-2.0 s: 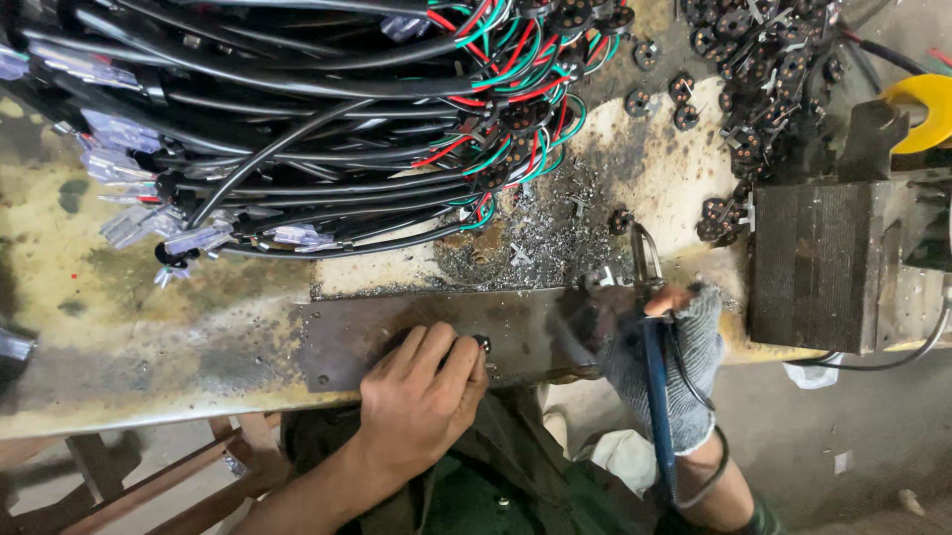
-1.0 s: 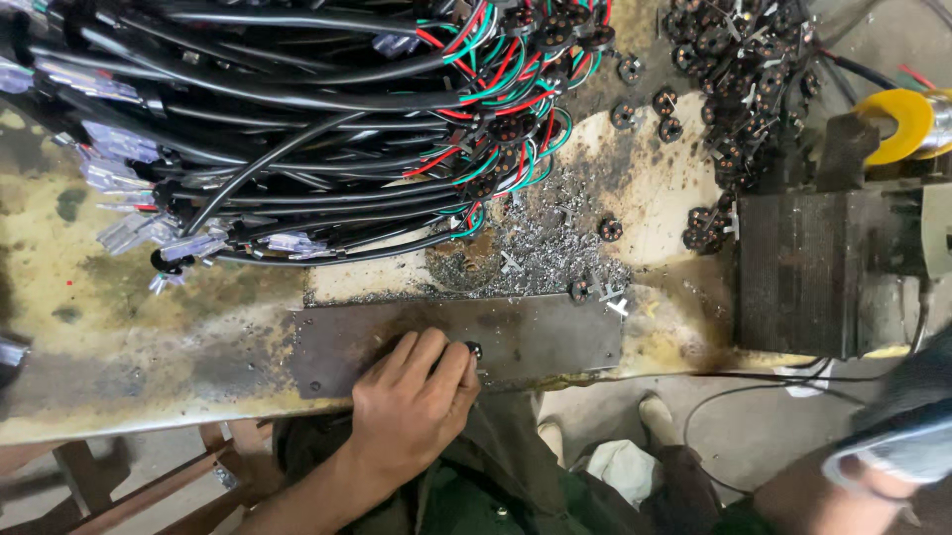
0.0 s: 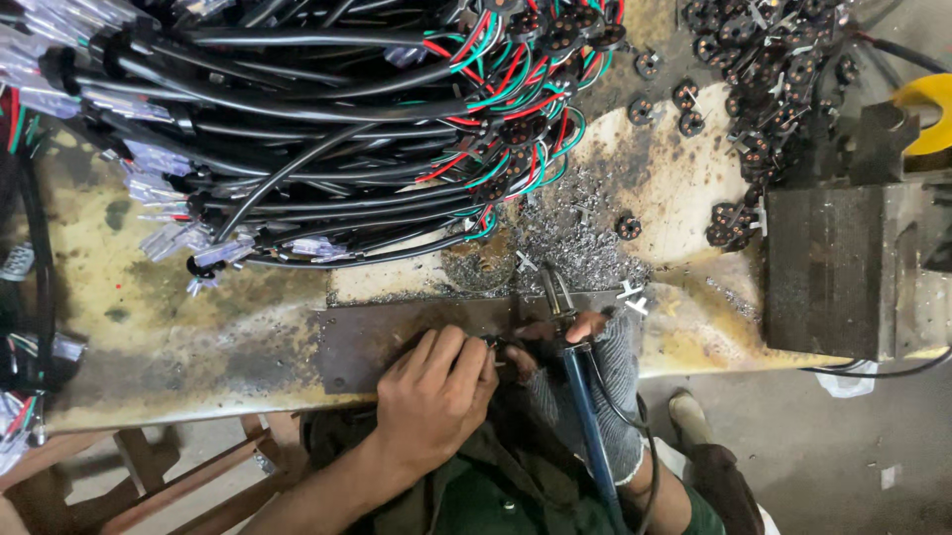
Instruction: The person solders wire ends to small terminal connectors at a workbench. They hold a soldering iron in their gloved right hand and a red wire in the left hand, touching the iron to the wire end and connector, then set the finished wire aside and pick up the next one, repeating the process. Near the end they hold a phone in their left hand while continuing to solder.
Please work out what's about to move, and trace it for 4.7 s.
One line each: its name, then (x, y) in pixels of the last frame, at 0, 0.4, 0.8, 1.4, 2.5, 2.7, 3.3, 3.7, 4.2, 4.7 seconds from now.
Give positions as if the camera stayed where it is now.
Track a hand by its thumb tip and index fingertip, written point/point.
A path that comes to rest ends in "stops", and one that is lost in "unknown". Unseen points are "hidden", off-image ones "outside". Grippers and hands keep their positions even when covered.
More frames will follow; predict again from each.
blue-handled soldering iron: (577, 372) (573, 371) (562, 372) (567, 377) (569, 377) (620, 365) (598, 372) (599, 366) (586, 367) (558, 388)
black cable with round connector: (489, 346) (493, 350) (469, 358) (325, 37) stops
black cable with red and green wire ends: hidden hidden hidden hidden hidden (497, 389) (504, 359) (493, 362) (468, 329) (456, 344)
left hand: (485, 355)/(473, 359) (484, 355)/(472, 363) (481, 355)/(455, 354) (299, 254)/(284, 200) unknown
right hand: (517, 355)/(569, 335) (514, 341)/(564, 334) (511, 337)/(562, 330) (505, 340)/(563, 329) (526, 355)/(557, 340) (564, 338)/(610, 329) (531, 353)/(586, 332) (520, 351)/(583, 326) (521, 355)/(568, 336) (505, 384)/(554, 349)

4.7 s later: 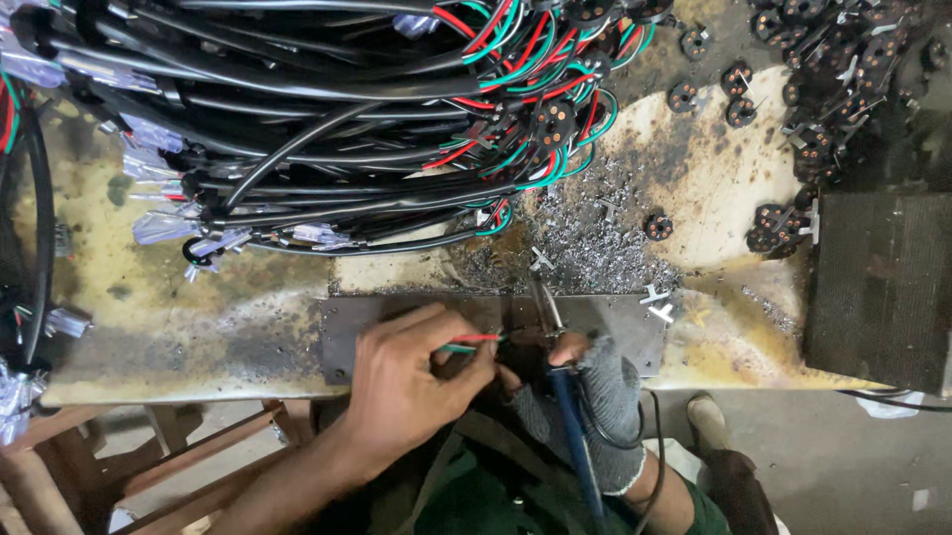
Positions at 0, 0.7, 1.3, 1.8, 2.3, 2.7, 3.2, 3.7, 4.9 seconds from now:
blue-handled soldering iron: (567, 394) (584, 444) (600, 446) (592, 448) (604, 443) (601, 446) (570, 417) (567, 414) (574, 422)
black cable with red and green wire ends: (458, 343) (476, 359) (482, 355) stops
left hand: (487, 341)/(476, 334) (494, 363)/(480, 354) (496, 359)/(477, 355) (496, 357)/(475, 354) (498, 358)/(476, 353) (496, 357)/(474, 354) (496, 359)/(472, 356) (495, 358)/(473, 355) (492, 377)/(471, 350)
right hand: (511, 385)/(566, 353) (566, 401)/(575, 412) (567, 406)/(578, 411) (571, 413)/(580, 413) (574, 404)/(585, 406) (574, 409)/(580, 406) (538, 419)/(542, 409) (535, 413)/(556, 396) (552, 395)/(526, 384)

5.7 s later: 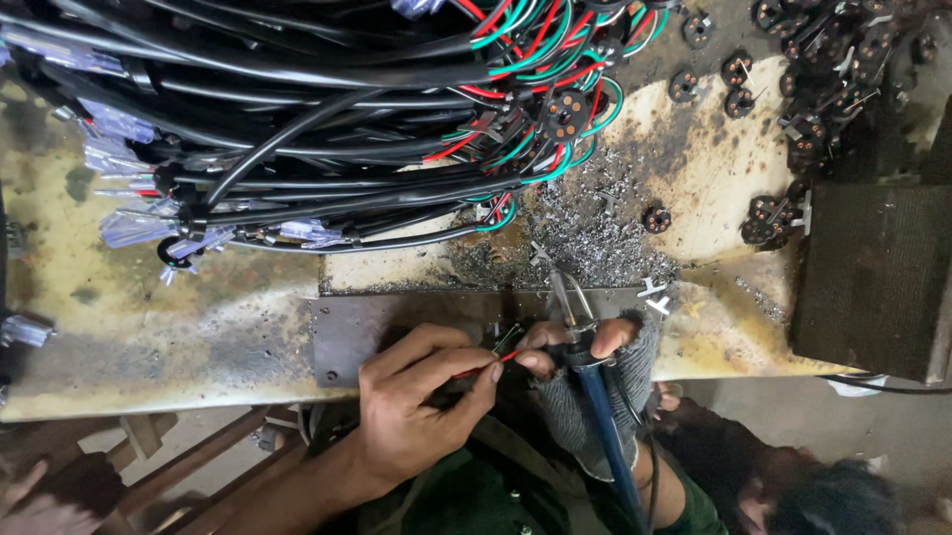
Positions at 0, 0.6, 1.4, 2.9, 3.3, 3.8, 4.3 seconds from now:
blue-handled soldering iron: (592, 386) (605, 389) (561, 391) (560, 397) (559, 398) (558, 399) (573, 419)
black cable with red and green wire ends: (479, 369) (453, 299) (483, 351) stops
left hand: (494, 366)/(489, 353) (465, 283)/(453, 295) (482, 357)/(476, 354) (493, 352)/(476, 354) stops
right hand: (527, 365)/(587, 344) (530, 356)/(598, 342) (533, 360)/(540, 351) (494, 368)/(526, 350) (511, 381)/(543, 366) (804, 366)/(700, 324) (809, 371)/(702, 310)

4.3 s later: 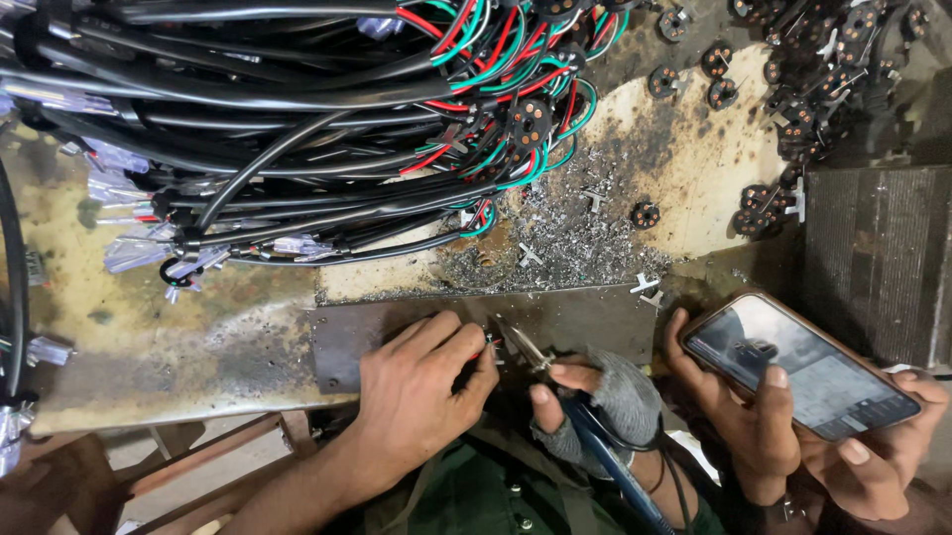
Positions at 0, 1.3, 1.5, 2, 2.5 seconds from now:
blue-handled soldering iron: (577, 416) (583, 439) (597, 429) (589, 432) (601, 427)

